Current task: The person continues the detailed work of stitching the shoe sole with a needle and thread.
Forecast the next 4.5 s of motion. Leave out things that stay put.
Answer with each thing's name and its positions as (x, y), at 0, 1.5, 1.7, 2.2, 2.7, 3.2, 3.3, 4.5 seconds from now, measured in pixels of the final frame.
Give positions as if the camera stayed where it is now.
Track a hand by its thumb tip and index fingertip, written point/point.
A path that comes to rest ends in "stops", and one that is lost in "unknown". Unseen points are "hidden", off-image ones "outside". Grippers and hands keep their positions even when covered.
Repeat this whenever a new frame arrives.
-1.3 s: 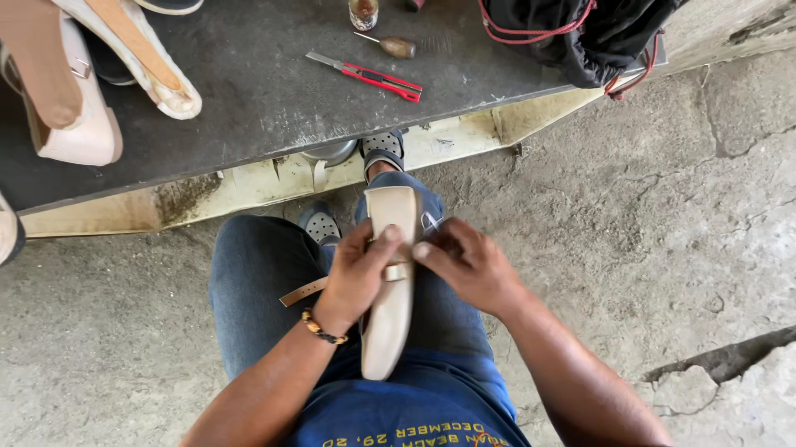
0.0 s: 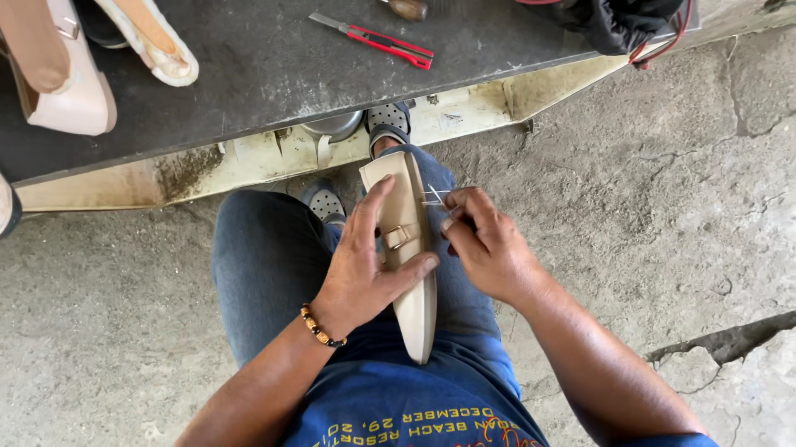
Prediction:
stitching awl with hooked needle: (449, 210) (421, 228) (424, 227) (433, 232) (429, 232) (437, 236) (439, 233) (439, 220)
left hand: (438, 267)/(392, 183) (412, 253)/(386, 181) (414, 256)/(384, 182) (412, 259)/(376, 184) stops
right hand: (450, 229)/(445, 214) (430, 244)/(423, 233) (434, 244)/(426, 234) (442, 243)/(434, 235) (441, 243)/(429, 235) (449, 246)/(440, 240) (449, 244)/(441, 237) (453, 233)/(447, 230)

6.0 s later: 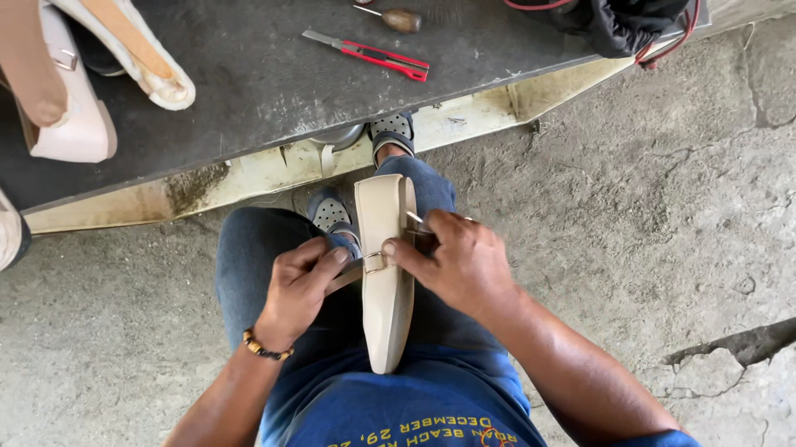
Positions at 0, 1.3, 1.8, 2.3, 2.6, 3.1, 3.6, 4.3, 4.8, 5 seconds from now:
beige flat shoe with buckle strap: (387, 271) (391, 275) (390, 274) (401, 274) (404, 275) (405, 278) (407, 267) (414, 275) stops
stitching awl with hooked needle: (420, 222) (432, 255) (431, 255) (440, 248) (440, 244) (439, 236) (437, 229) hidden hidden hidden
white stitching thread: (412, 217) (437, 227) (437, 227) (437, 227) (437, 227) (437, 227) (366, 232) (378, 256) (390, 280) (411, 260)
left hand: (341, 257)/(321, 290) (394, 277)/(391, 254) (393, 277)/(391, 253) (380, 276)/(408, 249) (401, 276)/(414, 254) (405, 281)/(416, 263) (347, 245)/(350, 242) (411, 256)/(418, 249) (370, 295)/(379, 303) (383, 239)/(392, 232)
right hand: (396, 248)/(425, 243) (446, 271)/(423, 248) (451, 272)/(426, 253) (474, 260)/(440, 248) (478, 262)/(438, 246) (451, 254)/(428, 257) (449, 235)/(449, 246) (447, 242)/(450, 254) stops

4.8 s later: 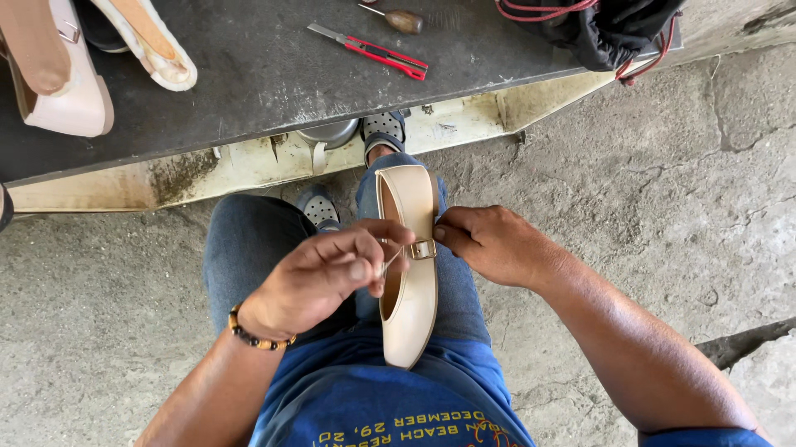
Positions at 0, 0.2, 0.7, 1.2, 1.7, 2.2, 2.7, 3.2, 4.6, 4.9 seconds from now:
beige flat shoe with buckle strap: (408, 263) (407, 261) (407, 260) (388, 258) (388, 258) (397, 255) (385, 254) stops
stitching awl with hooked needle: hidden hidden hidden (487, 220) (424, 223) (433, 227) (424, 223) (423, 231) (416, 243) (418, 229)
white stitching thread: (392, 258) (410, 243) (440, 216) (442, 219) (426, 216) (431, 217) (414, 217) (419, 219) (422, 219) (419, 210)
left hand: (371, 272)/(378, 282) (381, 226)/(390, 220) (399, 244)/(404, 231) (397, 248)/(391, 212) (265, 203)/(252, 219) (404, 267)/(363, 194) (402, 259)/(380, 197) (395, 259)/(379, 199) (394, 257)/(360, 195) (395, 256)/(360, 194)
right hand: (441, 233)/(447, 248) (440, 232)/(447, 249) (435, 230)/(459, 249) (493, 224)/(470, 247) (396, 270)/(423, 256) (439, 243)/(429, 236) (433, 238)/(424, 226) (432, 243)/(418, 236) (426, 255)/(417, 246) (427, 247)/(418, 239)

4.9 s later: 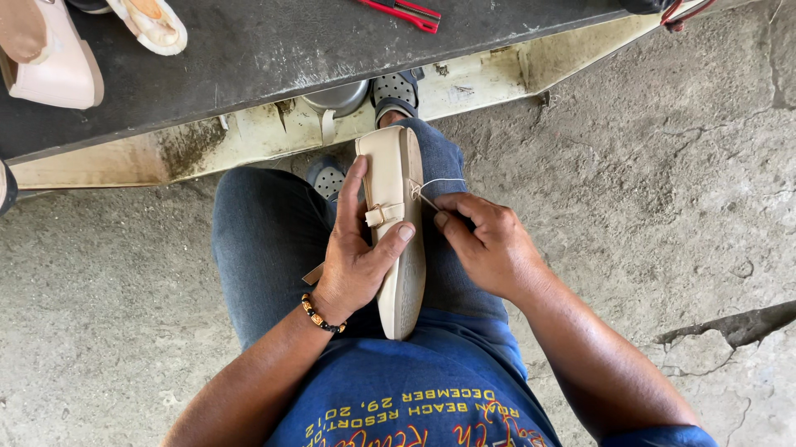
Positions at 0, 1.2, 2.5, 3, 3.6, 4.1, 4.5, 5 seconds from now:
stitching awl with hooked needle: (432, 204) (431, 214) (462, 205) (457, 238) (438, 209) (438, 207) (467, 190) (435, 198)
white stitching thread: (433, 183) (442, 199) (433, 197) (440, 183) stops
left hand: (407, 233)/(368, 166) (406, 230)/(360, 165) (419, 235)/(396, 203) (416, 236)/(387, 195) (416, 237)/(388, 191) (418, 237)/(390, 191) (412, 221)/(399, 188) (335, 194)/(309, 160)
right hand: (441, 223)/(431, 214) (437, 234)/(434, 223) (474, 224)/(464, 214) (478, 251)/(467, 246) (450, 224)/(438, 212) (447, 220)/(435, 210) (440, 224)/(447, 208) (408, 247)/(428, 229)

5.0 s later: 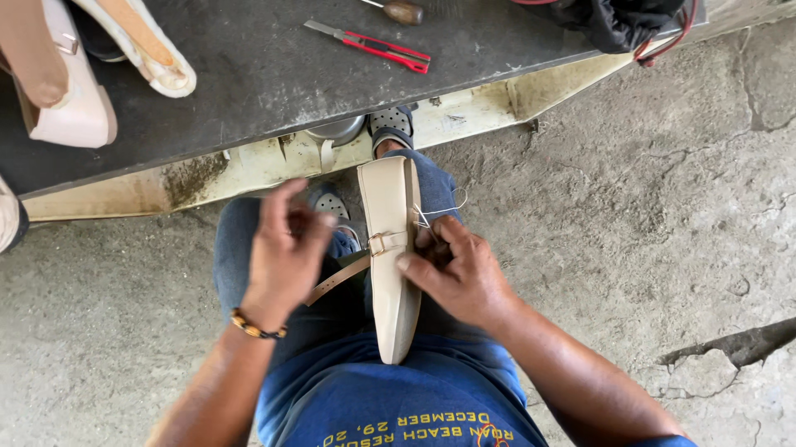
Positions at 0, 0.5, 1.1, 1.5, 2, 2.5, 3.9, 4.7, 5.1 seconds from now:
stitching awl with hooked needle: (427, 223) (436, 217) (436, 220) (442, 227) (439, 230) (706, 268) (434, 223) (433, 252) (434, 254)
white stitching thread: (437, 211) (438, 212) (436, 214) (432, 210) (438, 216) (558, 195) (421, 214) (439, 220) (439, 220)
left hand: (331, 222)/(306, 190) (413, 261)/(372, 193) (416, 261)/(378, 194) (415, 260)/(379, 192) (417, 259)/(383, 191) (411, 265)/(377, 202) (343, 240)/(330, 263) (401, 270)/(397, 246) (398, 270)/(395, 248)
right hand: (402, 272)/(421, 254) (454, 233)/(444, 225) (452, 237)/(441, 230) (456, 241)/(449, 233) (455, 247)/(442, 241) outside/(790, 202) (407, 250)/(427, 243) (442, 271)/(421, 239) (450, 271)/(427, 246)

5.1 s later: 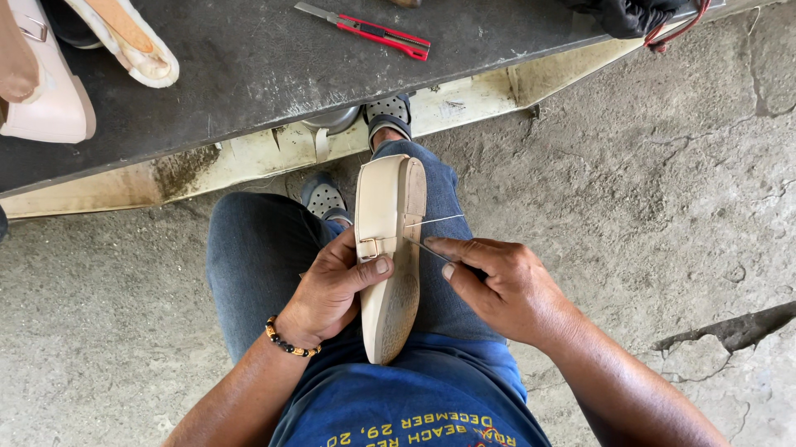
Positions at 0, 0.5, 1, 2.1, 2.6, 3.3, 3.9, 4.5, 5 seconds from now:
beige flat shoe with buckle strap: (389, 256) (399, 257) (413, 264) (415, 260) (414, 267) (406, 264) (403, 260) stops
stitching awl with hooked needle: (434, 253) (436, 238) (436, 238) (456, 234) (452, 231) (445, 228) (442, 244) (447, 228) (452, 246)
white stitching thread: (435, 220) (435, 220) (435, 220) (372, 237) (408, 231) (448, 225) (439, 229) (441, 220) (441, 228)
left hand: (397, 269)/(394, 246) (399, 259)/(414, 235) (426, 266)/(424, 251) (343, 243)/(348, 250) (413, 246)/(421, 243) (407, 236)/(411, 250) (330, 232)/(324, 222) (425, 294)/(388, 212) (421, 291)/(397, 217)
right hand: (452, 271)/(427, 245) (474, 260)/(443, 240) (470, 246)/(437, 246) (454, 250)/(455, 254) (446, 252)/(451, 253) (432, 264)/(442, 258) (400, 290)/(438, 270) (455, 246)/(447, 234) (462, 258)/(453, 249)

